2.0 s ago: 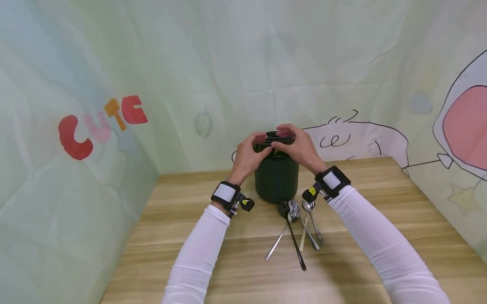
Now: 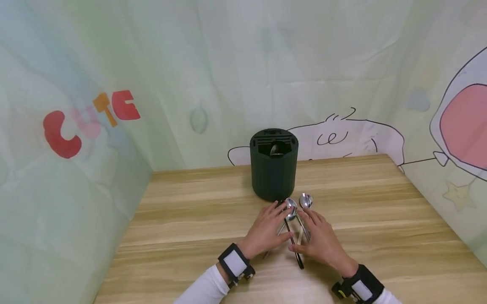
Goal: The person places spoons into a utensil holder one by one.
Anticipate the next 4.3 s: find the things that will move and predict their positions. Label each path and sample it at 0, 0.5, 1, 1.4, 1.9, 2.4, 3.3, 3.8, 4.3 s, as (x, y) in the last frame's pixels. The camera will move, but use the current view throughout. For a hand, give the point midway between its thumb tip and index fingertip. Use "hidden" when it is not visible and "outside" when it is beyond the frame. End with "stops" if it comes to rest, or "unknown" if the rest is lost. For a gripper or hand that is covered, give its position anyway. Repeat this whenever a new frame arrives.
black spoon: (291, 234) (291, 234) (288, 234) (287, 234) (286, 226) (286, 214) (283, 196) (279, 194) (278, 179)
left hand: (283, 220) (281, 230) (279, 233) (278, 233) (279, 225) (280, 214) (271, 191) (270, 190) (269, 176)
right hand: (284, 226) (282, 241) (286, 243) (287, 243) (287, 236) (286, 226) (277, 212) (276, 198) (269, 169)

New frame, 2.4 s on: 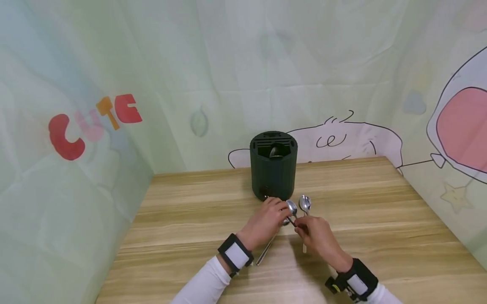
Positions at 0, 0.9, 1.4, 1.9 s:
black spoon: (286, 215) (283, 197) (278, 195) (277, 180)
left hand: (279, 216) (271, 192) (270, 191) (268, 177)
right hand: (285, 227) (276, 213) (276, 200) (269, 171)

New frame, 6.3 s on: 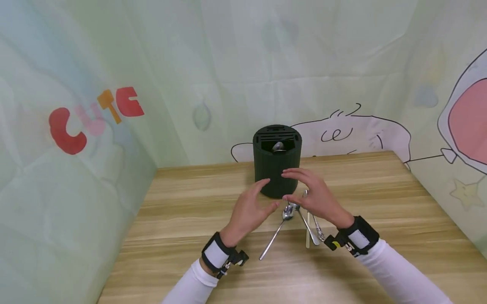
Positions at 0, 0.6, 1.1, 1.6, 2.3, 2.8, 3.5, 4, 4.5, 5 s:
silver spoon with slim handle: (277, 231) (277, 231) (275, 235) (276, 236) (277, 234) (276, 223) (279, 207) (281, 196) (281, 170) (279, 144)
left hand: (265, 191) (266, 221) (263, 235) (262, 237) (264, 240) (265, 227) (270, 213) (272, 201) (270, 175) (269, 151)
right hand: (274, 187) (269, 219) (269, 228) (269, 230) (269, 232) (267, 212) (272, 195) (272, 187) (272, 163) (270, 138)

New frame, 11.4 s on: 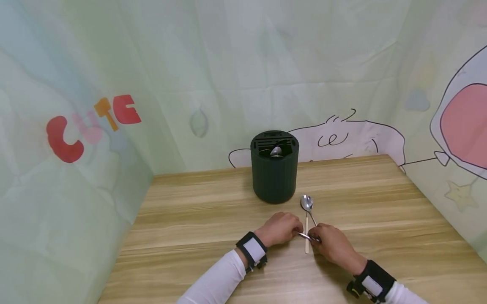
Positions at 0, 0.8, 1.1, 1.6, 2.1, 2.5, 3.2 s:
silver spoon with broad handle: (301, 235) (298, 213) (295, 197) (286, 198) (283, 197) (280, 189) (277, 144)
left hand: (288, 232) (282, 193) (264, 181) (281, 203) (277, 199) (273, 193) (268, 151)
right hand: (300, 239) (298, 226) (292, 217) (281, 217) (281, 195) (270, 185) (267, 142)

